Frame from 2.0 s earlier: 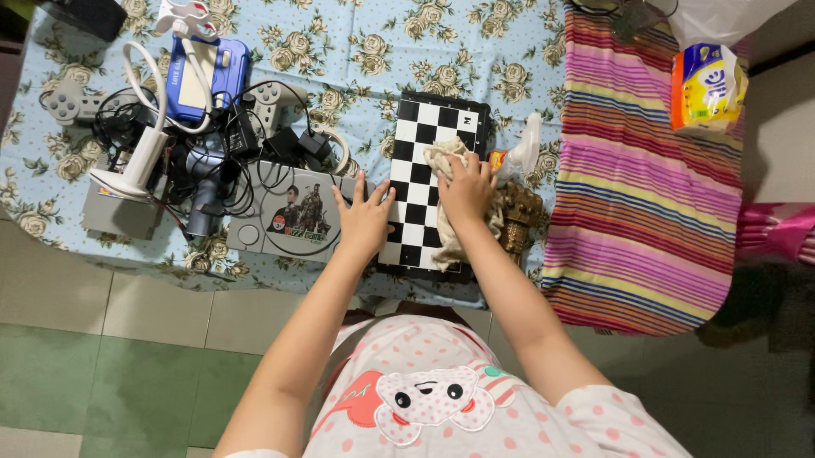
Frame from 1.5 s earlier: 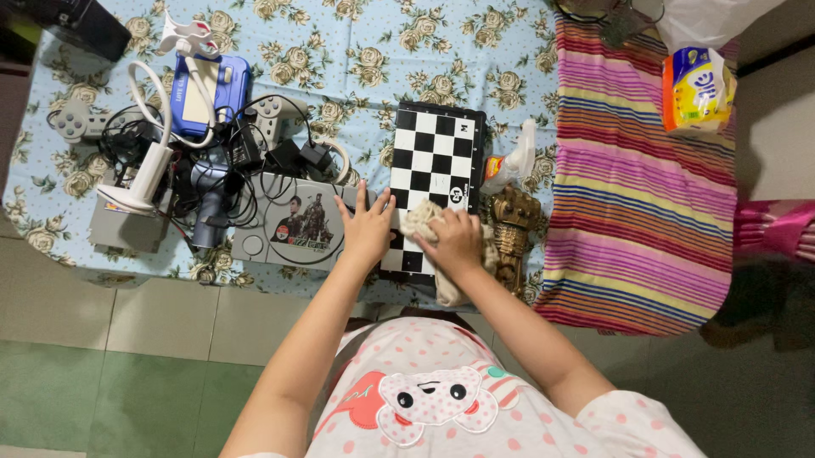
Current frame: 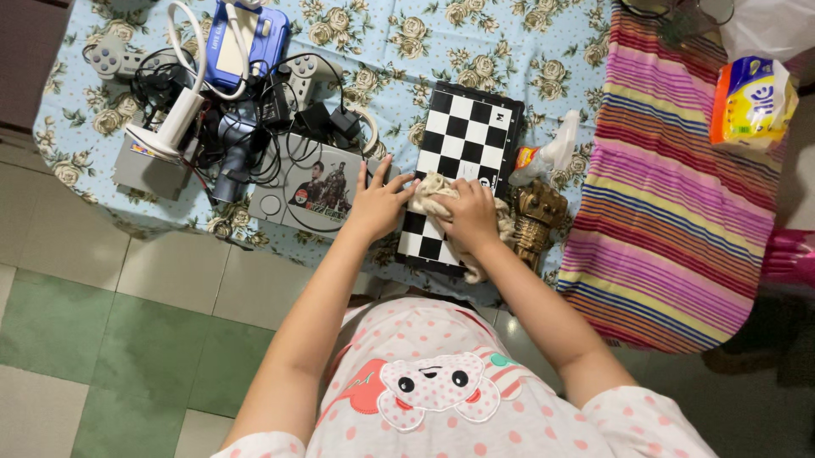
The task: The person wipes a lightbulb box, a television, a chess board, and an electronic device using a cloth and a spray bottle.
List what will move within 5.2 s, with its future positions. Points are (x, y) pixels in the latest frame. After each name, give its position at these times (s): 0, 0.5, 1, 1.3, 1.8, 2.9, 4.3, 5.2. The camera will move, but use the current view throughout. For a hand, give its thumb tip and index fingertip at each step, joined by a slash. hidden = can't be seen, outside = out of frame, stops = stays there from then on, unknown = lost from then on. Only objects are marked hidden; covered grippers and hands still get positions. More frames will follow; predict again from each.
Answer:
beige cloth: (451, 214) (446, 251) (448, 255) (482, 233) (475, 258) (450, 219) (456, 141) (467, 130)
left hand: (396, 207)/(416, 182) (415, 227)/(419, 180) (417, 229)/(419, 182) (419, 230)/(422, 183) (415, 229)/(419, 182) stops
right hand: (430, 224)/(428, 206) (441, 275)/(426, 260) (441, 278)/(434, 258) (470, 244)/(475, 228) (470, 276)/(465, 253) (424, 229)/(433, 213) (438, 126)/(439, 110) (448, 122)/(455, 106)

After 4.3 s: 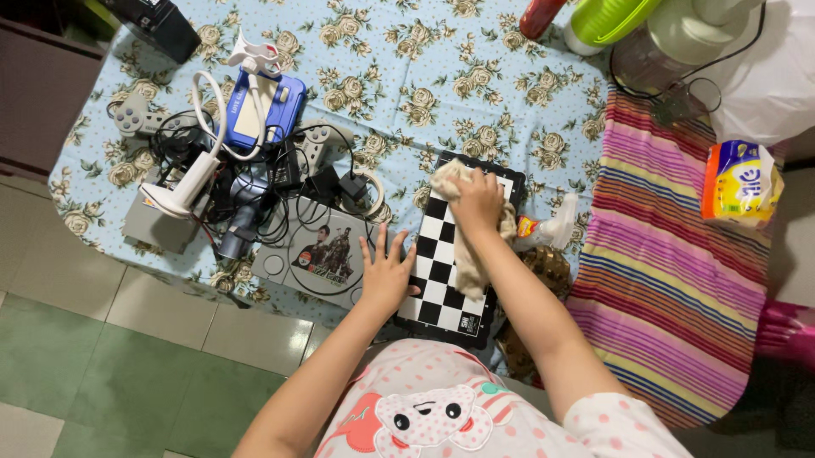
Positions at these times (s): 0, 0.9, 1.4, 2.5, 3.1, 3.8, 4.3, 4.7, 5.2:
black and white folding chess board: (460, 251) (460, 251) (460, 251) (460, 251) (460, 251) (460, 251) (453, 269) (465, 269) (485, 299)
beige cloth: (466, 210) (476, 199) (455, 236) (446, 304) (449, 325) (472, 325) (485, 314) (500, 315) (625, 306)
left hand: (416, 293)/(414, 246) (417, 293)/(421, 243) (419, 291)/(413, 237) (407, 313)/(427, 254) (400, 312)/(425, 251) (406, 309)/(415, 248) (449, 217)/(412, 206) (450, 216)/(426, 209) (461, 278)/(452, 254)
right hand: (448, 195)/(450, 181) (458, 191)/(465, 177) (434, 243)/(440, 224) (430, 314)/(431, 293) (434, 346)/(433, 326) (459, 340)/(464, 324) (475, 294)/(494, 276) (495, 293)/(512, 283) (623, 292)/(665, 278)

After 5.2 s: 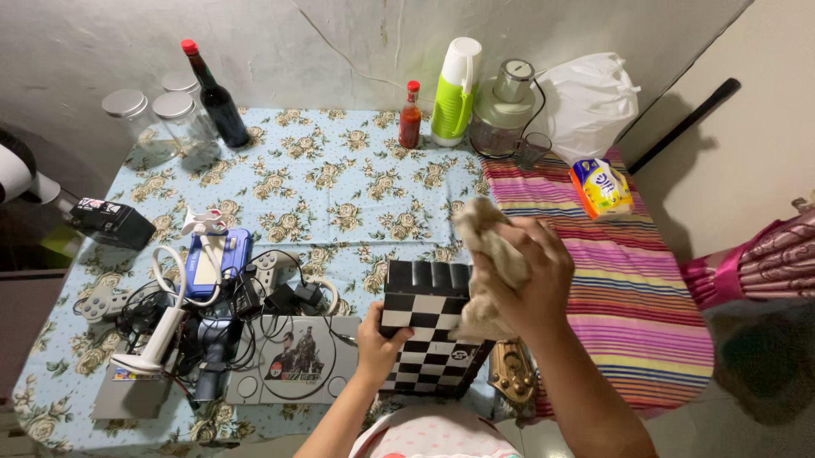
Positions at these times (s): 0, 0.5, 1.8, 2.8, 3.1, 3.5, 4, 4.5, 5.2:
black and white folding chess board: (430, 331) (407, 324) (405, 344) (412, 342) (416, 350) (410, 362) (408, 352) (428, 355) (408, 348)
beige cloth: (489, 265) (416, 273) (462, 298) (488, 296) (477, 341) (482, 326) (456, 325) (447, 351) (454, 322)
left hand: (411, 327)/(396, 309) (396, 312)/(375, 282) (398, 338)/(368, 314) (447, 313)/(447, 295) (459, 337)/(451, 300) (439, 333)/(445, 312) (410, 364)/(370, 322) (375, 374)/(343, 345) (349, 361)/(310, 330)
right hand: (481, 255)/(502, 233) (378, 302)/(371, 277) (457, 287)/(480, 268) (483, 328)/(484, 305) (484, 333)/(485, 306) (462, 333)/(486, 307) (441, 355)/(457, 309) (420, 363)/(428, 353) (417, 314)/(443, 313)

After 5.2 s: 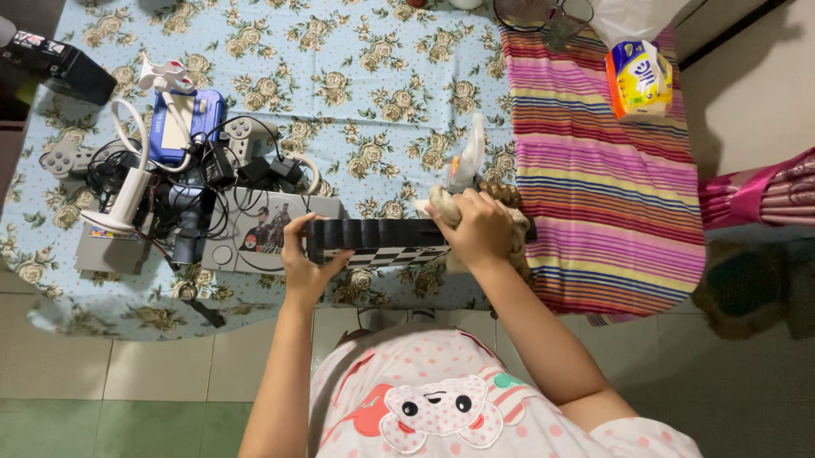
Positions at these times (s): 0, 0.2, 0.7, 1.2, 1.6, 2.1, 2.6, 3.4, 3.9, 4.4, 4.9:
black and white folding chess board: (414, 242) (413, 240) (413, 243) (409, 242) (397, 248) (444, 228) (456, 230) (438, 236) (434, 224) (440, 209) (447, 196)
beige cloth: (465, 220) (464, 212) (491, 211) (516, 220) (494, 236) (605, 204) (620, 248) (407, 257) (481, 236) (521, 181) (466, 233)
left hand: (353, 250)/(313, 215) (375, 254)/(367, 216) (428, 253)/(421, 227) (428, 257)/(419, 226) (426, 243)/(429, 231) (481, 249)/(462, 209) (462, 249)/(436, 219) (417, 232)/(402, 193) (434, 216)/(408, 176) (434, 207)/(391, 175) (423, 208)/(381, 173)
right hand: (426, 209)/(454, 211) (433, 196)/(461, 208) (473, 201)/(493, 201) (524, 198)/(519, 199) (522, 216)/(511, 202) (605, 176)/(592, 160) (494, 178)/(528, 154) (411, 223)/(415, 215) (431, 207)/(478, 176) (561, 152)/(562, 131) (504, 199)/(503, 181)

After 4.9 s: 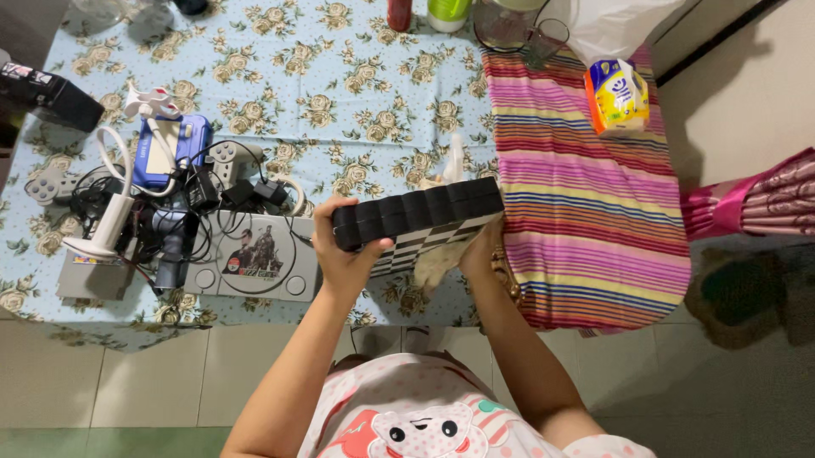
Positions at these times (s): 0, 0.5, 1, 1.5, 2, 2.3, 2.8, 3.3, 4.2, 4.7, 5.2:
black and white folding chess board: (418, 226) (412, 224) (410, 231) (415, 236) (415, 241) (416, 237) (411, 237) (408, 272) (384, 224) (381, 212) (383, 212)
beige cloth: (441, 261) (464, 207) (436, 269) (470, 234) (450, 276) (485, 226) (432, 288) (435, 231) stops
clear spray bottle with orange label: (452, 162) (452, 162) (452, 162) (452, 162) (452, 162) (452, 162) (452, 162) (452, 162) (452, 162) (452, 162) (405, 137)
left hand: (394, 240)/(352, 206) (389, 245)/(349, 220) (381, 246)/(345, 221) (389, 256)/(352, 229) (392, 252)/(354, 227) (395, 254)/(355, 228) (385, 244)/(351, 218) (381, 297)/(345, 251) (345, 284)/(328, 246) (357, 282)/(337, 254) (365, 292)/(338, 265)
right hand: (484, 219)/(482, 200) (503, 211)/(464, 199) (455, 231)/(452, 220) (512, 219)/(488, 197) (485, 218)/(468, 208) (534, 208)/(528, 178) (459, 245)/(460, 236) (479, 248)/(473, 244) (428, 240)/(434, 201) (436, 210)/(453, 193) (434, 151)/(444, 128)

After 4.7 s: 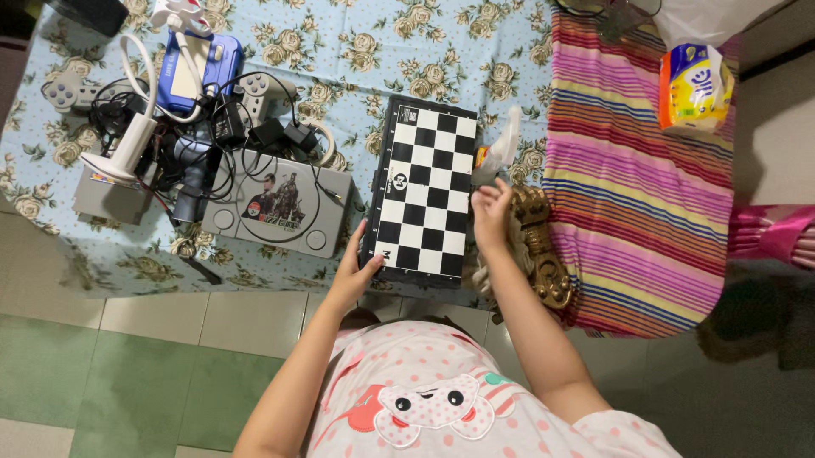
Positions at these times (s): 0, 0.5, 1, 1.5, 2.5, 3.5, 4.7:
clear spray bottle with orange label: (497, 150) (500, 148) (470, 224) (451, 236) (481, 239) (476, 295) (458, 223)
left hand: (381, 257)/(365, 222) (384, 264)/(362, 231) (390, 261)/(370, 229) (386, 252)/(369, 221) (382, 241)/(375, 217) (372, 244)/(375, 221) (439, 282)/(443, 223)
right hand: (474, 193)/(495, 178) (491, 132)/(508, 109) (447, 202)/(451, 196) (426, 219)/(434, 206) (471, 199)/(469, 196) (455, 263)/(456, 270) (448, 197)/(477, 175)

